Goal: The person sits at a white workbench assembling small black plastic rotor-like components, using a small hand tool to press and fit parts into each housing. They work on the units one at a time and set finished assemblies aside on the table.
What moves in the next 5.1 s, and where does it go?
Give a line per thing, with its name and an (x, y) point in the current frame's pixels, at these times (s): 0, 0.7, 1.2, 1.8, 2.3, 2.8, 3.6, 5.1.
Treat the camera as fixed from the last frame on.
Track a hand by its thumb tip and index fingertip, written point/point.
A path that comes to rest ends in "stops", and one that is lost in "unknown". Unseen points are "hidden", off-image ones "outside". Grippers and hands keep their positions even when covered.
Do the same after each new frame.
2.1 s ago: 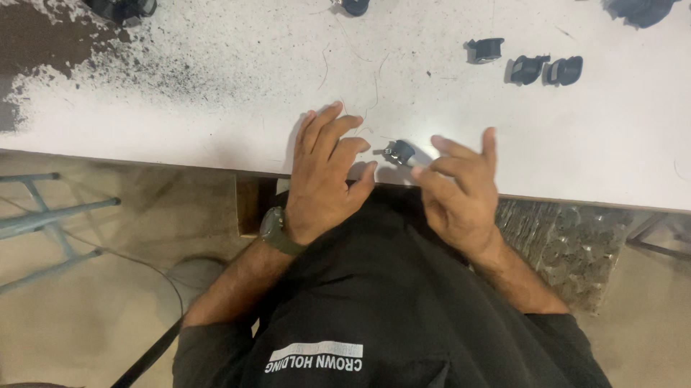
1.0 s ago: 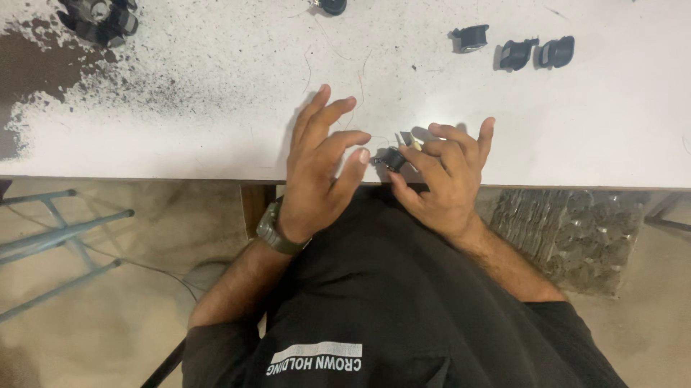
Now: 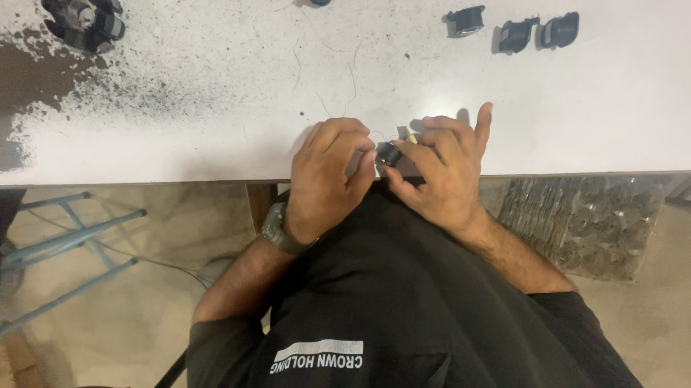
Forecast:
small blade with taped handle: (407, 135) (413, 179) (447, 150) (477, 98) (399, 66) (385, 164) (411, 117) (406, 175)
small black plastic bobbin: (389, 154) (394, 155) (425, 121) outside stops
small black plastic bobbin: (318, 2) (318, 2) (318, 2) outside (185, 173) (328, 132) (389, 137) (390, 143)
small black plastic bobbin: (465, 20) (465, 20) (465, 20) (465, 20) (463, 16) (464, 4) stops
left hand: (371, 154)/(367, 147) (383, 164)/(374, 160) (395, 147)/(388, 140) outside (145, 171)/(187, 159) (356, 133)/(318, 125) (367, 152)/(377, 128) (384, 161)/(379, 156)
right hand: (388, 169)/(399, 145) (407, 175)/(413, 170) (439, 143)/(440, 135) (481, 123)/(472, 112) (400, 76)/(410, 64) (391, 164)/(393, 153) (391, 155)/(399, 131) (398, 169)/(399, 162)

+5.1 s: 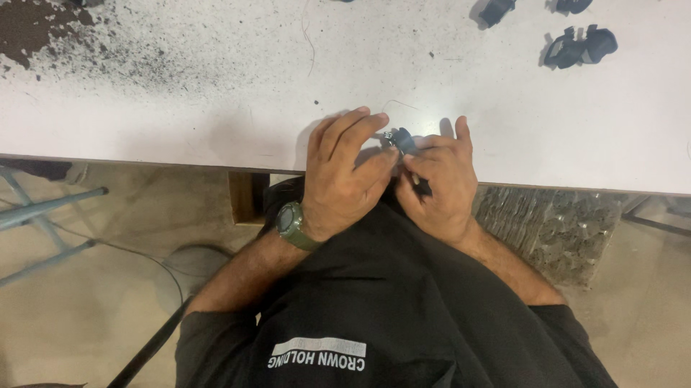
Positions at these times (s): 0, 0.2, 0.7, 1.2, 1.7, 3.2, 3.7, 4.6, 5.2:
small blade with taped handle: (412, 176) (413, 176) (407, 170) (404, 159) (412, 115) (397, 133) (407, 131) (406, 176) (405, 182)
small black plastic bobbin: (401, 141) (401, 142) (400, 141) (394, 138) (391, 139) (382, 153) (385, 151) (397, 149) (396, 150)
left hand: (393, 160)/(390, 154) (384, 155)/(382, 151) (383, 155)/(383, 149) (365, 151)/(363, 146) (367, 141)/(369, 134) (366, 155)/(368, 148) (365, 151)/(366, 151) (378, 157)/(391, 120) (378, 152)/(385, 126)
right hand: (404, 168)/(409, 162) (406, 168)/(409, 163) (409, 166)/(409, 167) (408, 163)/(405, 162) (393, 157)/(403, 129) (383, 172)/(391, 145) (390, 170)/(398, 143) (402, 178)/(413, 169) (400, 178)/(406, 174)

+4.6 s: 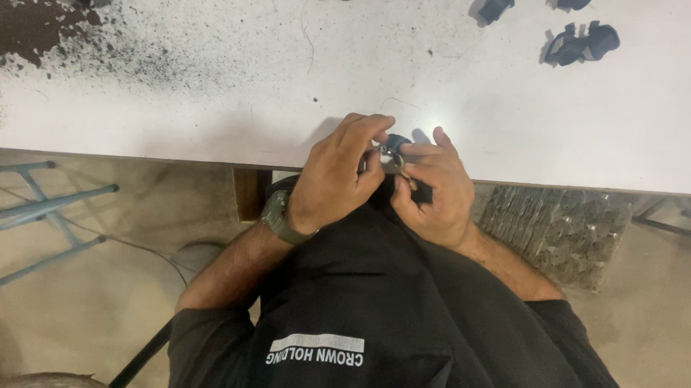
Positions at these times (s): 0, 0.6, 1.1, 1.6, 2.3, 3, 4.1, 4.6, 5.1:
small blade with taped handle: (405, 174) (403, 180) (410, 179) (412, 174) (463, 109) (427, 127) (417, 179) stops
small black plastic bobbin: (395, 147) (395, 148) (399, 146) (400, 145) outside stops
small black plastic bobbin: hidden hidden hidden hidden (357, 29) (412, 150) (408, 147) stops
left hand: (376, 154)/(389, 117) (377, 150)/(383, 123) (384, 153)/(378, 131) (388, 151)/(382, 135) (347, 40)/(354, 8) (392, 165)/(403, 147) (390, 165)/(393, 158) (397, 156)/(392, 155) (392, 158)/(390, 156)
right hand: (401, 175)/(411, 167) (399, 176)/(405, 172) (404, 173)/(409, 169) (410, 172)/(410, 167) (466, 135)/(455, 125) (406, 168)/(418, 140) (411, 174)/(418, 170) (410, 175)/(416, 173) (411, 176)/(415, 177)

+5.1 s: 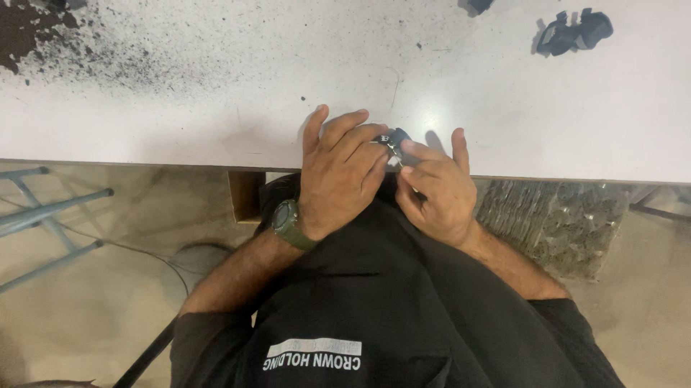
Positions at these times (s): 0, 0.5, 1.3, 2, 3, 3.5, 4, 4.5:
small blade with taped handle: (406, 175) (408, 158) (425, 121) (416, 123) (416, 175) (461, 134) outside (371, 94)
small black plastic bobbin: (396, 142) (396, 135) (399, 141) (393, 143) (405, 144) (446, 115) hidden hidden
left hand: (383, 154)/(382, 152) (377, 153)/(372, 125) (376, 152)/(379, 144) (369, 154)/(373, 153) (391, 157)/(382, 153) (410, 157)/(405, 149) (232, 159)/(225, 156) (178, 136)/(147, 111)
right hand: (405, 172)/(408, 173) (412, 166)/(407, 163) (406, 161)/(417, 138) (391, 159)/(409, 139) (408, 169)/(417, 162) (454, 133)/(469, 118) outside (367, 108)/(364, 99)

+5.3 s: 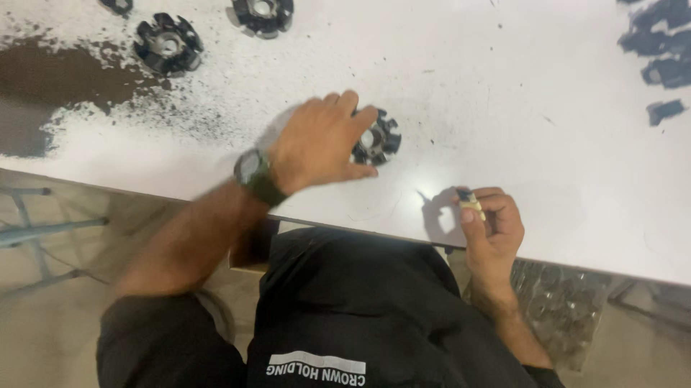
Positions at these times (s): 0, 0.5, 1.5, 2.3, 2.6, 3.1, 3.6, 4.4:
small blade with taped handle: (470, 202) (453, 211) (430, 220) (428, 219) (433, 220) (435, 223) (441, 212) (436, 210)
round black stator with metal hub: (369, 137) (410, 201) stops
left hand: (368, 176)/(363, 119) (415, 234)/(400, 186) (407, 209)/(410, 188) (411, 208)/(407, 200) (405, 204)/(403, 199) (407, 203)/(408, 194) (402, 206)/(400, 189) (401, 196)/(398, 185)
right hand: (465, 209)/(471, 209) (448, 222)/(469, 210) (424, 220)/(435, 213) (423, 216)/(429, 209) (424, 217)/(433, 207) (427, 217)/(432, 211) (435, 208)/(444, 202) (427, 206)/(438, 201)

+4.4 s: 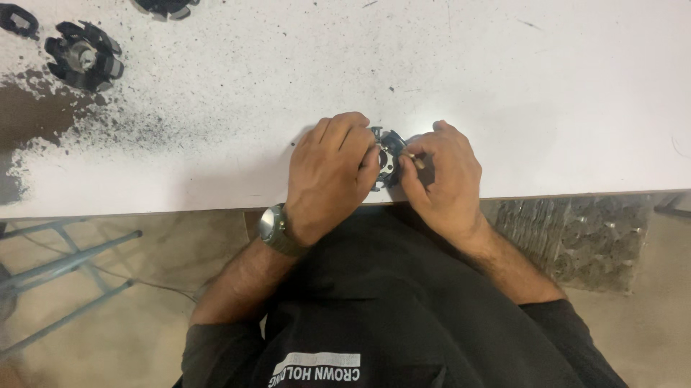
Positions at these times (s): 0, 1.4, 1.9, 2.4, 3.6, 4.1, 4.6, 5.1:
small blade with taped handle: (415, 160) (414, 177) (409, 176) (460, 133) (396, 160) stops
round black stator with metal hub: (378, 157) (386, 166) (387, 164) (460, 111) (494, 105) stops
round black stator with metal hub: (165, 4) hidden hidden hidden (347, 148) stops
left hand: (375, 152)/(367, 142) (371, 169)/(368, 156) (377, 174)/(376, 158) unknown
right hand: (405, 157)/(413, 149) (402, 170)/(407, 164) (402, 166)/(403, 160) (462, 135)/(472, 127) (398, 163)/(407, 153) (390, 160)/(390, 146) (392, 158)/(394, 149) (393, 160)/(388, 151)

